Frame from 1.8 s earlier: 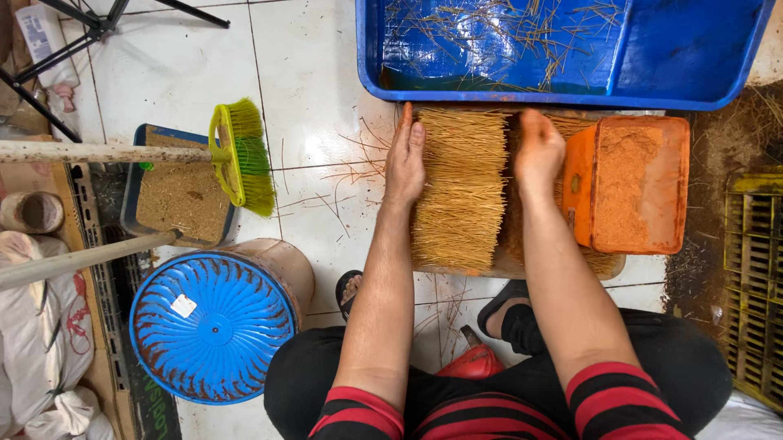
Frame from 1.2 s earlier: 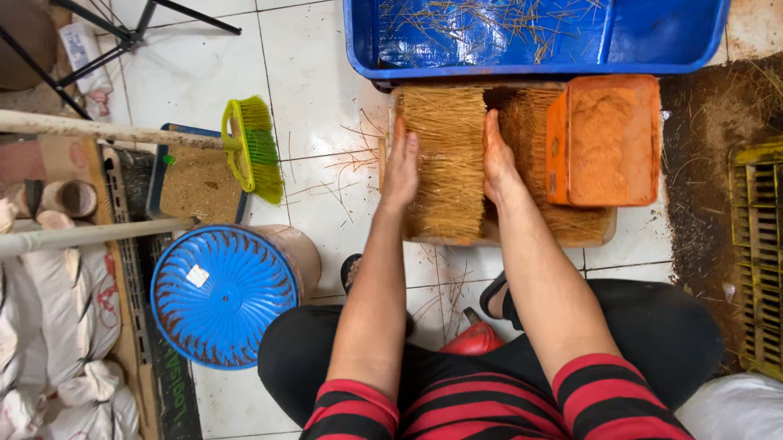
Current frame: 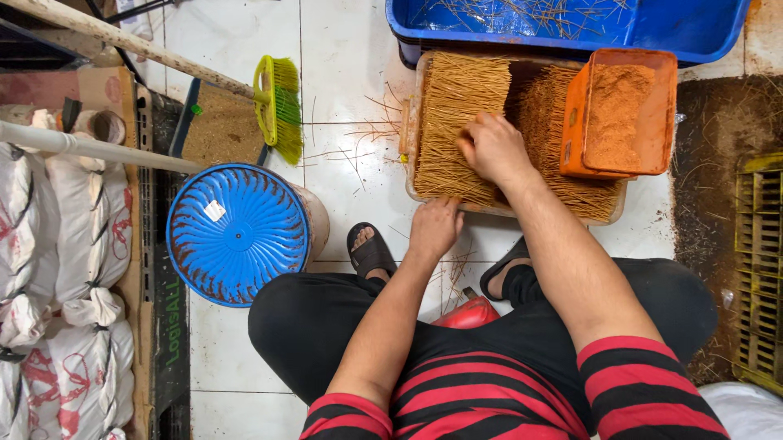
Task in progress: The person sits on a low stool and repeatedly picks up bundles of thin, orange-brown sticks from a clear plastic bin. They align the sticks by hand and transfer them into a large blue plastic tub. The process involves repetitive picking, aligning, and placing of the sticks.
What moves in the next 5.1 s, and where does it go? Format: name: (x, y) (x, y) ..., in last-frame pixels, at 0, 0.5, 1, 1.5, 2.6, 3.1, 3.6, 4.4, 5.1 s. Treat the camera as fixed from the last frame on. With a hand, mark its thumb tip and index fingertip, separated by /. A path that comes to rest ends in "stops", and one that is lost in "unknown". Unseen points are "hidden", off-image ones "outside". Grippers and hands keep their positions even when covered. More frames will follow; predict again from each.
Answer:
right hand: (462, 146)/(467, 139) (461, 165)/(467, 152) (464, 152)/(466, 141) (598, 99)/(613, 72) (495, 161)/(486, 160) (499, 124)/(490, 124) (461, 147)/(453, 146) (532, 107)/(512, 88) (602, 122)/(604, 107)

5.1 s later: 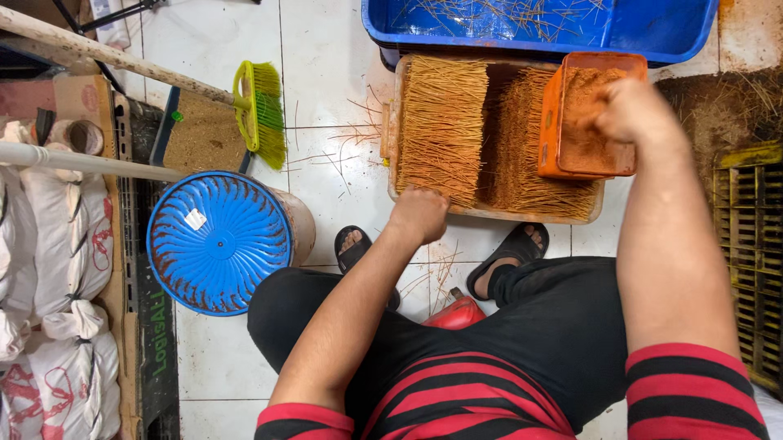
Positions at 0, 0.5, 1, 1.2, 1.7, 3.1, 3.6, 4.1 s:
left hand: (438, 216)/(438, 209) (450, 233)/(452, 215) (451, 223)/(456, 210) (449, 224)/(455, 212) (451, 226)/(457, 211) (424, 101)/(413, 89) (414, 61)/(409, 54) (398, 76)/(392, 70)
right hand: (585, 124)/(587, 109) (491, 93)/(485, 97) (447, 101)/(438, 101) (452, 79)/(446, 78) (498, 63)/(493, 56) (489, 55)/(477, 53) (487, 69)/(495, 72) (502, 72)/(500, 93)

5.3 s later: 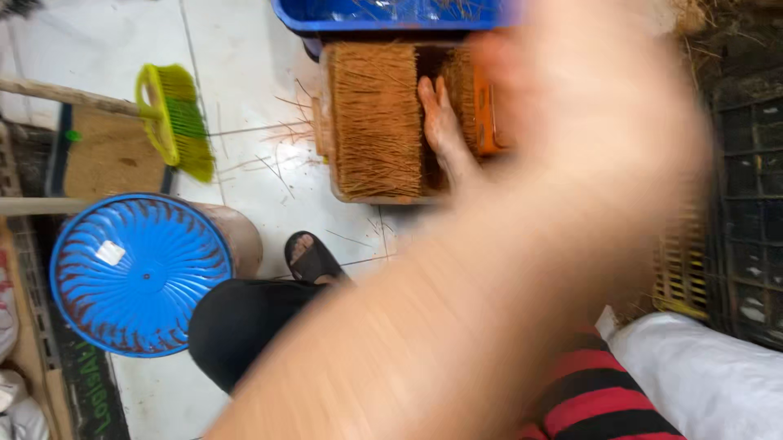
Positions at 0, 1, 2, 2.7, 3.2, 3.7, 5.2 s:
left hand: (435, 119)/(437, 71) (371, 132)/(354, 86) (418, 235)/(411, 210) (410, 214)/(413, 203) (413, 213)/(407, 206) (411, 214)/(411, 209) (420, 209)/(422, 199)
right hand: (428, 87)/(447, 81) (438, 106)/(438, 105) (511, 134)/(509, 118) (431, 141)/(427, 137) (384, 151)/(381, 147) (538, 118)/(541, 102) (358, 97)/(381, 54)

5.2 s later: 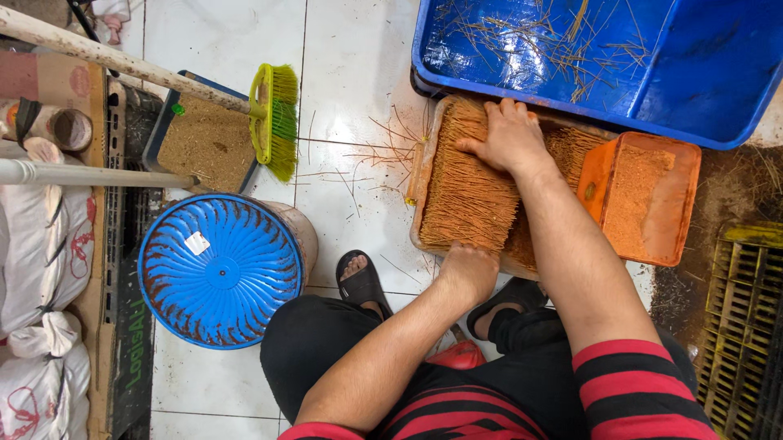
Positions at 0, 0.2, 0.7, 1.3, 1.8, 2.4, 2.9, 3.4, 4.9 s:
left hand: (482, 278)/(484, 264) (482, 278)/(484, 264) (478, 282)/(480, 266) (476, 283)/(478, 264) (474, 284)/(476, 264) (472, 281)/(474, 263) (470, 279)/(472, 262) (469, 266)/(468, 253) (454, 210)/(459, 199)
right hand: (454, 147)/(489, 106) (449, 150)/(486, 112) (450, 151)/(487, 111) (454, 158)/(488, 115) (473, 171)/(486, 139) (465, 164)/(485, 121) (481, 178)/(478, 146) (472, 182)/(469, 151) (477, 180)/(463, 148)

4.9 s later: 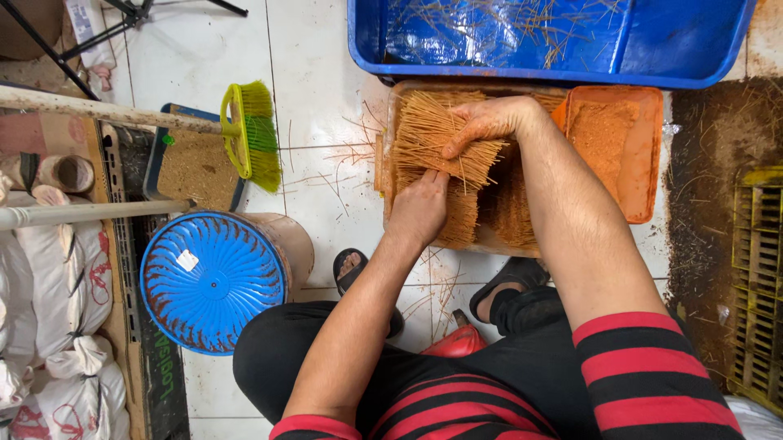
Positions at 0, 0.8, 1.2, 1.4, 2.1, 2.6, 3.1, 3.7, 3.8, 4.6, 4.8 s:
bundle of thin orange-brown sticks: (445, 138) (450, 106) (457, 72) (457, 64) (432, 93) (436, 99) (432, 114) hidden hidden hidden hidden
left hand: (433, 192)/(439, 181) (438, 154)/(440, 152) (443, 133)/(448, 129) (440, 129)/(446, 122) (427, 131)/(428, 127) (431, 148)/(415, 137) (437, 172)/(421, 167) (400, 97)/(390, 84) (412, 103)/(404, 90) (400, 119)/(398, 101) (390, 114)/(386, 98)
right hand: (448, 159)/(437, 129) (456, 129)/(439, 97) (471, 102)/(447, 67) (469, 98)/(446, 46) (456, 120)/(439, 74) (451, 131)/(443, 81) (444, 148)/(428, 85) (450, 114)/(457, 87) (454, 122)/(456, 105) (432, 112)/(448, 90) (420, 124)/(450, 94)

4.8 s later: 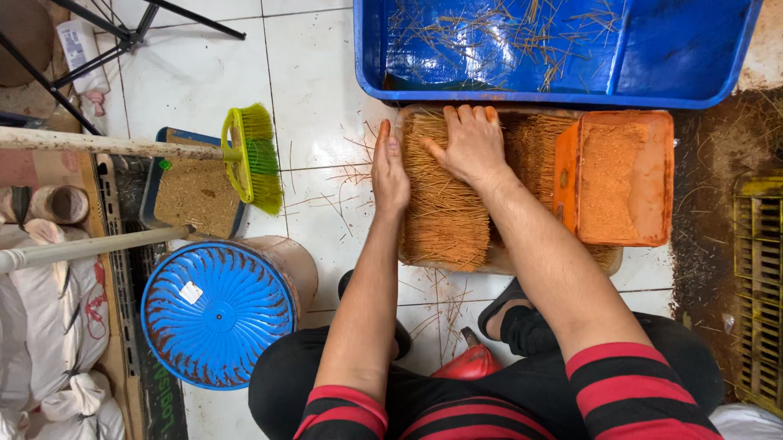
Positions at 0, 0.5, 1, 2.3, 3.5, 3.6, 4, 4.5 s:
bundle of thin orange-brown sticks: hidden hidden hidden (441, 228) (447, 231) (448, 232) (448, 231) (449, 187)
left hand: (391, 136)/(385, 118) (411, 119)/(405, 104) (410, 124)/(401, 106) (461, 279)/(459, 267) (462, 276)/(462, 263) (461, 276)/(462, 266) (457, 278)/(461, 267) (460, 242)/(464, 230)
right hand: (420, 144)/(449, 113) (473, 113)/(479, 104) (501, 124)/(511, 113) (445, 240)/(452, 188) (453, 270)/(447, 215) (455, 270)/(445, 216) (456, 267)/(446, 221) (465, 224)/(450, 169)

